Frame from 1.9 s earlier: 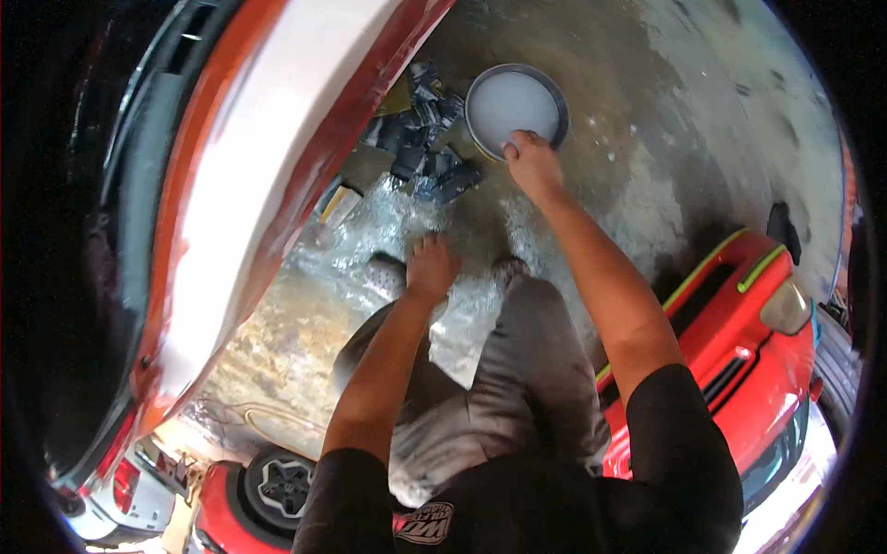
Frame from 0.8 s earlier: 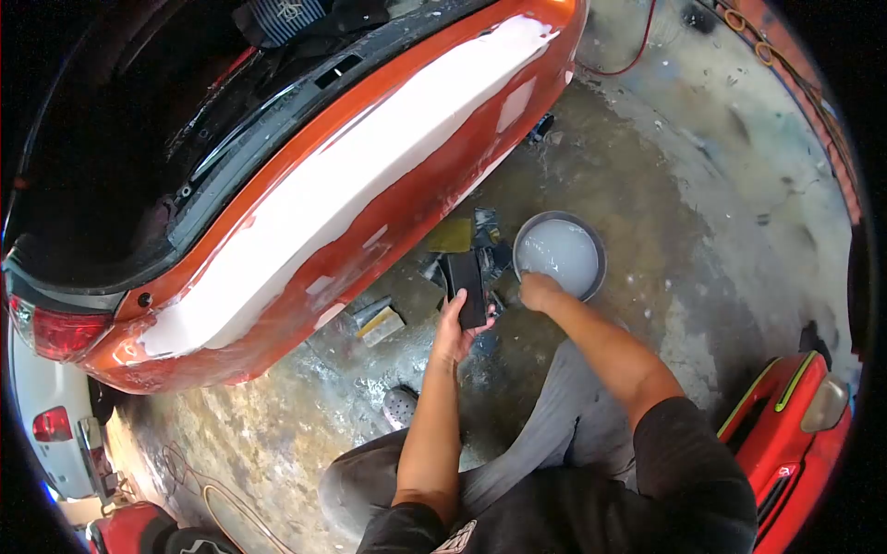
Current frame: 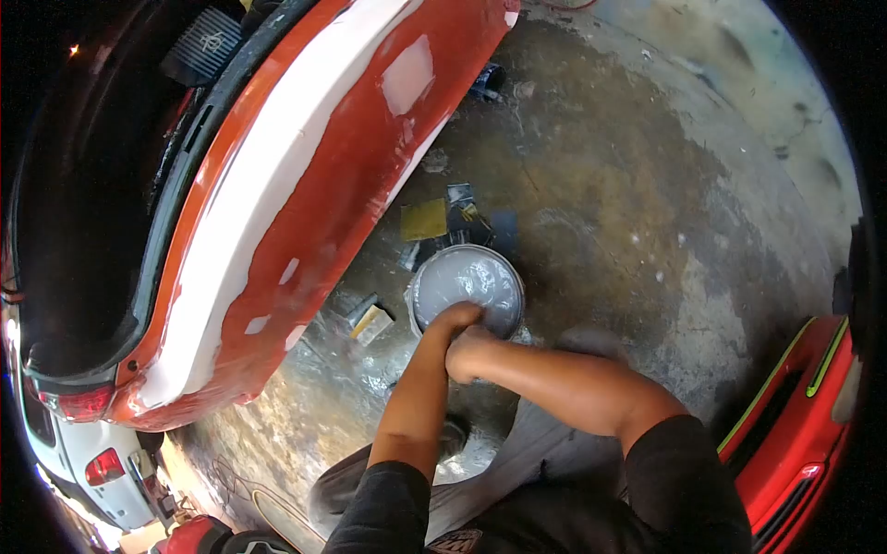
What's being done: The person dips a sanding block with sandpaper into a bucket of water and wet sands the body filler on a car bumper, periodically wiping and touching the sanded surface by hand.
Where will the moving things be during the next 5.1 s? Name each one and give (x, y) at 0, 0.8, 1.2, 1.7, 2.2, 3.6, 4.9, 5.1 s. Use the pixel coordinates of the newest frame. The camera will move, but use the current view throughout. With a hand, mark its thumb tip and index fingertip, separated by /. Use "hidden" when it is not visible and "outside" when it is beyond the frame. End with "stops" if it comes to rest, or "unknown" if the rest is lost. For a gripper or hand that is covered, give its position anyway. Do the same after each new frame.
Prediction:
black sanding block with sandpaper: (420, 301) (387, 318) (386, 318) (384, 321) (382, 328) (206, 287) (188, 330) (274, 158)
left hand: (486, 318)/(478, 311) (373, 327)/(380, 311) (367, 325)/(381, 312) (363, 328)/(374, 311) (362, 329)/(362, 313) (173, 323)/(171, 326) (166, 328)/(165, 326) (165, 328)/(163, 325)
right hand: (469, 373)/(466, 365) (395, 306)/(399, 276) (392, 326)/(387, 278) (383, 333)/(379, 288) (386, 325)/(374, 294) (202, 303)/(176, 290) (195, 356)/(176, 342) (249, 189)/(224, 166)

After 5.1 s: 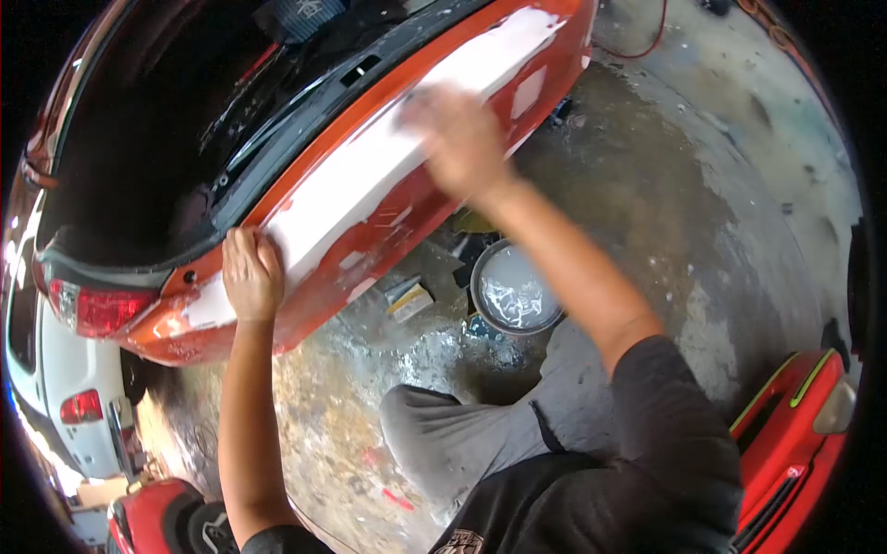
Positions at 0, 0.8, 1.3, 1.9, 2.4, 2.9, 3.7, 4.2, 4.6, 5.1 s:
black sanding block with sandpaper: (427, 118) (560, 28) (562, 32) (566, 24) (551, 25) (568, 20) (340, 216) (336, 245) (539, 137) (602, 218)
left hand: (261, 238)/(256, 235) (261, 236)/(258, 234) (265, 237)/(259, 234) (264, 239)/(260, 235) (264, 243)/(260, 234) (264, 240)/(258, 235) (261, 241)/(258, 235) (258, 240)/(257, 236) (270, 237)/(254, 220) (567, 71)/(531, 32)
right hand: (429, 129)/(409, 104) (557, 36)/(556, 17) (555, 37)/(565, 22) (565, 29)/(560, 12) (561, 36)/(540, 16) (572, 28)/(558, 10) (321, 255)/(306, 226) (316, 273)/(305, 254) (535, 136)/(551, 113) (620, 203)/(622, 188)

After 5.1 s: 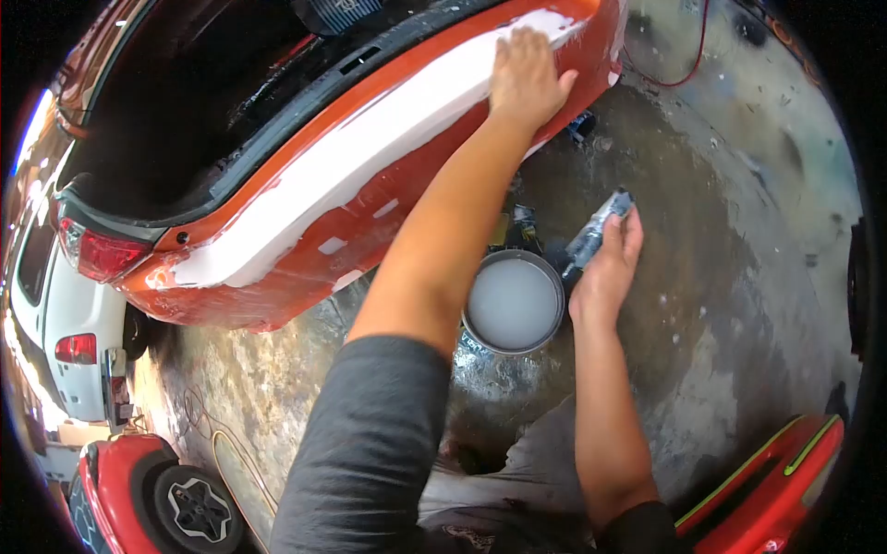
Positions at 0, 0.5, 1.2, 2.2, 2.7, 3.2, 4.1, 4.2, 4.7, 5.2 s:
black sanding block with sandpaper: (596, 233) (590, 240) (220, 269) (234, 248) (238, 275) (212, 286) (206, 295) (177, 299) (178, 301) (280, 322)
left hand: (574, 73)/(537, 31) (526, 333)/(520, 331) (191, 269)/(189, 251) (182, 265)/(175, 249) (160, 310)/(150, 302) (330, 331)/(324, 314) (340, 325)/(338, 312) (343, 324)/(341, 311) (345, 324)/(348, 313) (287, 353)/(296, 319)
right hand: (617, 217)/(623, 203) (606, 217)/(614, 209) (230, 288)/(213, 274) (240, 269)/(229, 250) (257, 285)/(228, 287) (229, 288)/(209, 300) (221, 293)/(196, 308) (194, 298)/(170, 313) (201, 306)/(173, 315) (301, 341)/(268, 309)

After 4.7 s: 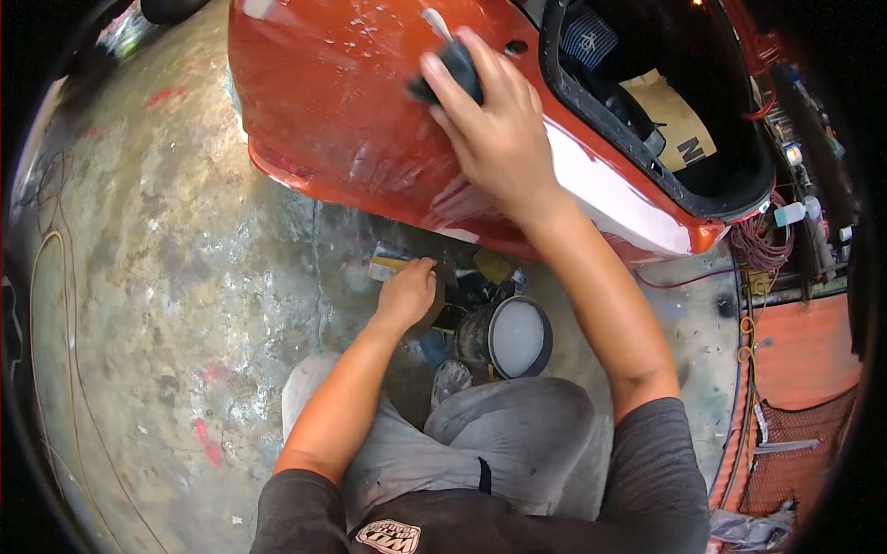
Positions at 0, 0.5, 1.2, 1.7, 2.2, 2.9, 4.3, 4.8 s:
black sanding block with sandpaper: (452, 75) (519, 260) (402, 84) outside (468, 67) (512, 139) (543, 150) (511, 86)
left hand: (431, 272)/(431, 262) (513, 300)/(496, 259) (436, 89)/(384, 14) outside (469, 75)/(488, 36) (520, 151)/(524, 117) (548, 170)/(560, 143) (523, 100)/(529, 67)
right hand: (446, 121)/(427, 72) (511, 293)/(539, 245) (635, 200)/(674, 180) (635, 194)/(661, 183) stops

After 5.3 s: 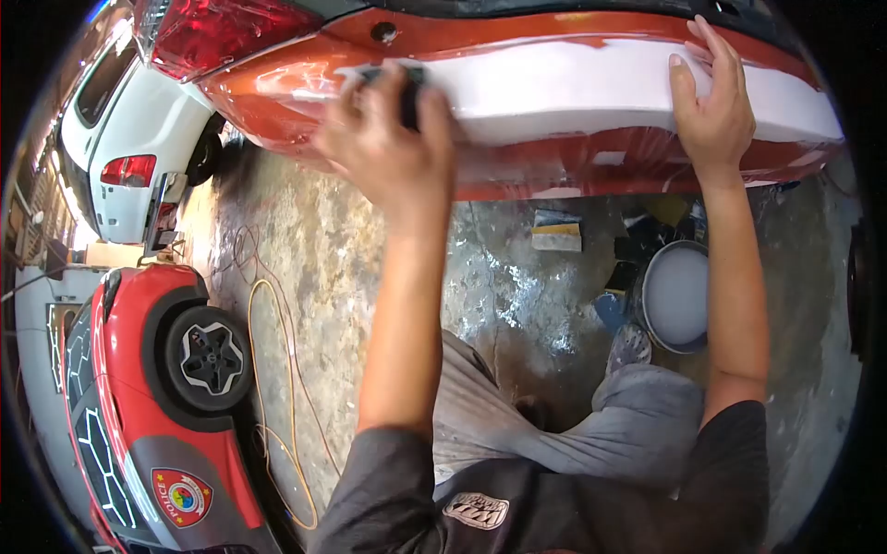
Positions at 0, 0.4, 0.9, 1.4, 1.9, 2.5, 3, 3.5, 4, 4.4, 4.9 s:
black sanding block with sandpaper: (396, 97) (436, 125) (509, 199) (538, 287) (546, 261) (678, 295) (680, 280) (682, 260) (599, 111) (548, 116) (493, 134)
left hand: (432, 91)/(396, 74) (476, 126)/(438, 97) (539, 212)/(512, 177) (547, 297)/(539, 275) (543, 252)/(533, 241) (551, 248)/(523, 216) (413, 115)/(322, 96) (414, 109)/(328, 99) (544, 246)/(524, 209) (534, 247)/(520, 220) (550, 248)/(544, 226)
right hand: (680, 57)/(692, 20) (681, 59)/(691, 23) (567, 94)/(583, 51) (356, 172)/(342, 100) (549, 263)/(535, 206) (677, 306)/(690, 283) (656, 291)/(658, 289) (680, 286)/(680, 252) (612, 140)/(565, 127) (567, 135)/(510, 133) (522, 149)/(473, 151)

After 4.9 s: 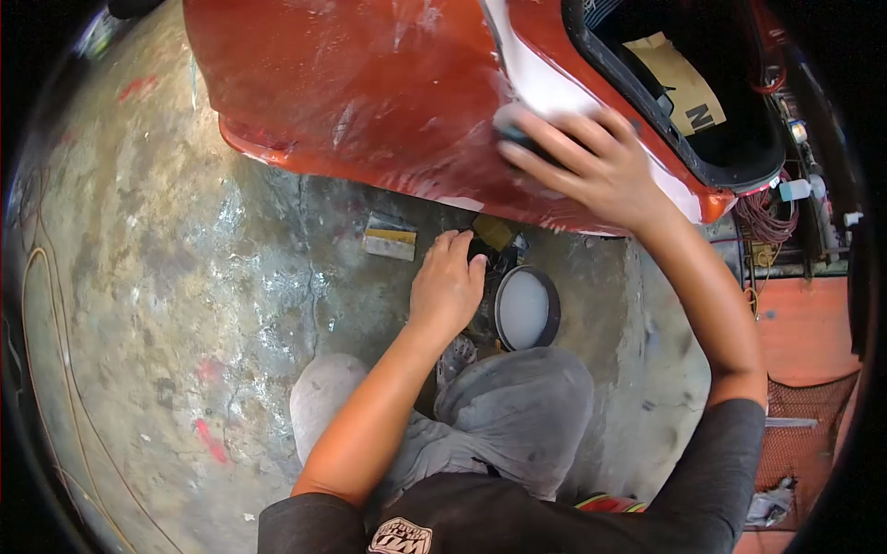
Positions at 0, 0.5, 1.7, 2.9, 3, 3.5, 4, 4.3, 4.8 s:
black sanding block with sandpaper: (543, 141) (442, 82) (581, 156) (561, 57) (596, 98) (608, 128) (539, 25) (567, 83) (544, 61)
left hand: (478, 256)/(467, 233) (451, 253)/(440, 237) (451, 258)/(437, 246) (443, 264)/(432, 253) (449, 269)/(437, 256) (441, 268)/(432, 254) (449, 274)/(444, 259) (445, 276)/(436, 261) (453, 278)/(449, 262)
right hand: (554, 167)/(516, 144) (460, 113)/(404, 89) (571, 173)/(568, 154) (531, 54)/(568, 34) (557, 98)/(585, 76) (580, 117)/(599, 94) (516, 18)/outside (548, 79)/(553, 57) (538, 59)/(537, 36)

